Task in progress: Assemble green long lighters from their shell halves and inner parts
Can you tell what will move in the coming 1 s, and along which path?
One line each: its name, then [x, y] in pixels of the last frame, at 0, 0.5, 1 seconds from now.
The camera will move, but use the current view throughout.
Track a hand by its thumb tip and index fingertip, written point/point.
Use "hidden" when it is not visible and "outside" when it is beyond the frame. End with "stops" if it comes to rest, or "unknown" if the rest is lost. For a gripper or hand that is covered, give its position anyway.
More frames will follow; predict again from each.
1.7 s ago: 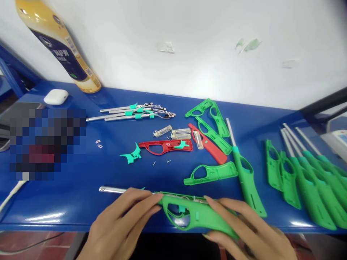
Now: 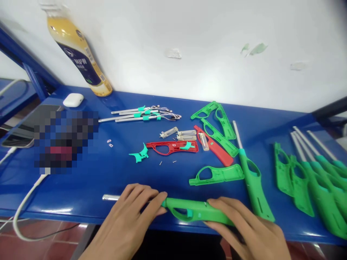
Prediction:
green long lighter body with metal nozzle: [173, 205] [173, 216] [173, 215]
green lighter shell half: [197, 211] [198, 224] [197, 219]
left hand: [153, 206]/[169, 194] [138, 219]/[162, 203] [144, 218]/[169, 201]

